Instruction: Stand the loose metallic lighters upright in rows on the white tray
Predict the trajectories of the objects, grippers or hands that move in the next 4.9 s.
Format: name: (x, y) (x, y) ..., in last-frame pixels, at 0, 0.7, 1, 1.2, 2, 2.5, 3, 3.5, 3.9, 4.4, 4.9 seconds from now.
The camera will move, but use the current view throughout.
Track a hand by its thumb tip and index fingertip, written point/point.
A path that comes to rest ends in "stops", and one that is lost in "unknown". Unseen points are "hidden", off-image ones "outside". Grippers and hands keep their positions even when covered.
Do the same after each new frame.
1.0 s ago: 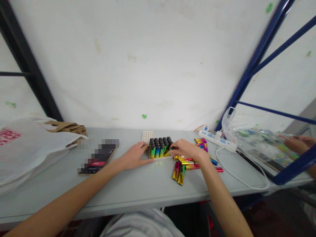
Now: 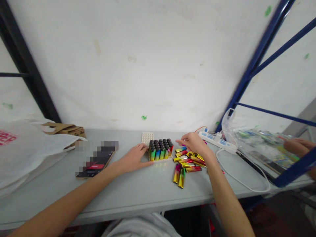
white tray filled with lighters: (160, 155) (160, 155) (160, 155) (160, 155) (160, 155) (160, 155) (160, 155) (161, 154) (165, 148) (173, 141) (172, 136)
magenta and gold lighter: hidden (183, 141) (186, 131) (185, 132) (180, 139) (174, 151) (172, 153) (171, 153) (174, 147) (180, 140) (179, 137)
left hand: (154, 163)/(151, 152) (153, 163)/(151, 152) (153, 163)/(150, 153) (153, 163)/(149, 154) (153, 163)/(150, 152) (154, 163)/(151, 152) (154, 163)/(151, 152) (155, 163)/(149, 152) (160, 157)/(157, 141) (168, 148)/(162, 141) (164, 145)/(159, 130)
right hand: (175, 141)/(182, 149) (182, 141)/(180, 140) (184, 131)/(182, 130) (184, 127)/(181, 132) (178, 130)/(180, 140) (170, 147)/(173, 148) (169, 153)/(173, 156) (176, 152)/(174, 143) (181, 155)/(178, 152) (193, 143)/(191, 142) (192, 141)/(191, 141)

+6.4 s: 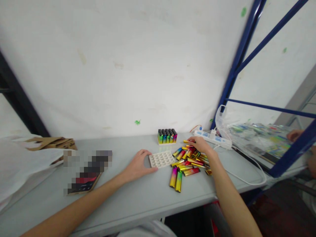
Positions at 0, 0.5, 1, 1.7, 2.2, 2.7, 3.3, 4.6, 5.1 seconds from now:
red and gold lighter: (188, 142) (184, 133) (167, 138) (165, 143) (156, 149) (153, 150) stops
blue and gold lighter: (177, 152) (177, 152) (177, 152) (177, 152) (177, 152) (177, 152) (176, 151) (165, 141) (167, 144)
right hand: (189, 142)/(187, 142) (182, 132)/(181, 134) (163, 134)/(164, 142) (159, 140)/(165, 148) (154, 147)/(158, 152) (150, 153)/(153, 151) (180, 153)/(175, 150) (162, 134)/(166, 146) (164, 136)/(166, 146)

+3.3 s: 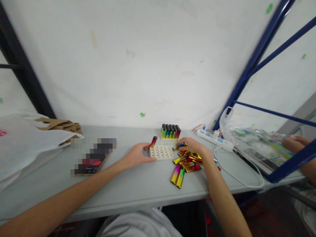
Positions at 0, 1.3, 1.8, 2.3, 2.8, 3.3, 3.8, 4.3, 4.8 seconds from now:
blue and gold lighter: (178, 147) (170, 135) (171, 138) (159, 144) (156, 147) (155, 145) (152, 147) stops
left hand: (155, 159)/(154, 147) (156, 160)/(154, 146) (156, 160)/(154, 146) (156, 160)/(155, 147) (157, 161)/(155, 148) (157, 161)/(154, 148) (154, 164)/(152, 149) (145, 165)/(140, 146) (135, 159)/(131, 143)
right hand: (181, 149)/(176, 146) (168, 128)/(170, 140) (168, 131)/(169, 141) (157, 139)/(159, 140) (156, 144)/(158, 147) (154, 145)/(156, 146) (175, 132)/(177, 138) (186, 146)/(184, 145) (185, 141)/(184, 141)

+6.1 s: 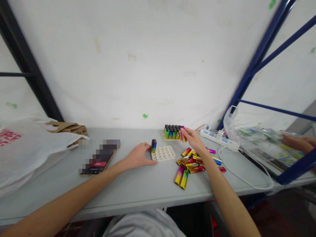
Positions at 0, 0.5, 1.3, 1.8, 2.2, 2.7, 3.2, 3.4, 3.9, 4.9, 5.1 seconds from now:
magenta and gold lighter: (184, 134) (177, 135) (163, 147) (158, 151) stops
magenta and gold lighter: (196, 143) (196, 143) (196, 143) (196, 143) (197, 143) (197, 142) (195, 133) (191, 132) (174, 139) (166, 144) (163, 150)
right hand: (181, 129)/(182, 136) (172, 132)/(179, 141) (160, 144)/(167, 150) (154, 153)/(159, 152) (179, 133)/(184, 141) (197, 144)/(195, 144) (193, 133)/(192, 134) (187, 130)/(187, 130) (170, 133)/(171, 140) (162, 141)/(167, 148) (159, 146)/(166, 153)

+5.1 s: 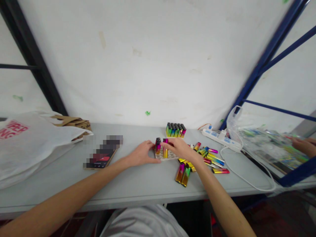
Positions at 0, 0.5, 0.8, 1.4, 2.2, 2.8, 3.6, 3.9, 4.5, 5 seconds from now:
magenta and gold lighter: (165, 147) (158, 151) (158, 151) (158, 150) (158, 149) (157, 149) (157, 150) (156, 150) hidden hidden
silver and gold lighter: hidden hidden hidden (188, 150) (174, 138) (173, 141) (160, 150) (160, 151) (158, 152) (156, 149)
magenta and gold lighter: (180, 172) (180, 172) (180, 172) (180, 172) (180, 172) (180, 172) (180, 172) (180, 172) (180, 172) (182, 166)
right hand: (161, 143)/(168, 150) (156, 154)/(161, 153) (177, 149)/(177, 151) (186, 156)/(184, 155) (171, 131)/(169, 137) (170, 135)/(175, 143) (160, 147)/(162, 149) (160, 150)/(164, 154) (172, 146)/(180, 153) (178, 175)/(174, 162)

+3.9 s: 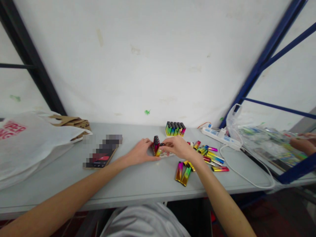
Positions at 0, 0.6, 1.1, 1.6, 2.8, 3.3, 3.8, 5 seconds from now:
white slotted tray: (165, 151) (166, 150) (164, 148) (164, 147) (162, 146) (161, 146) (162, 146) (164, 150)
silver and gold lighter: (159, 150) (158, 151) (156, 148) (155, 148) (152, 146) (152, 146) (153, 146) (154, 149)
magenta and gold lighter: (179, 171) (179, 171) (182, 165) (184, 153) (174, 129) (173, 134) (173, 136) (164, 139)
green and gold lighter: (186, 175) (186, 175) (187, 169) (190, 157) (186, 153) (186, 153) hidden hidden
left hand: (160, 159)/(156, 149) (160, 159)/(155, 149) (158, 156)/(154, 147) (158, 155)/(153, 147) (154, 154)/(151, 145) (155, 153)/(151, 145) (155, 153)/(153, 144) (155, 157)/(154, 147)
right hand: (159, 149)/(164, 153) (172, 145)/(180, 152) (178, 174)/(174, 161) (182, 161)/(179, 150) (180, 122)/(177, 129) (171, 137)/(169, 130) (168, 132)/(170, 139) (162, 138)/(165, 144)

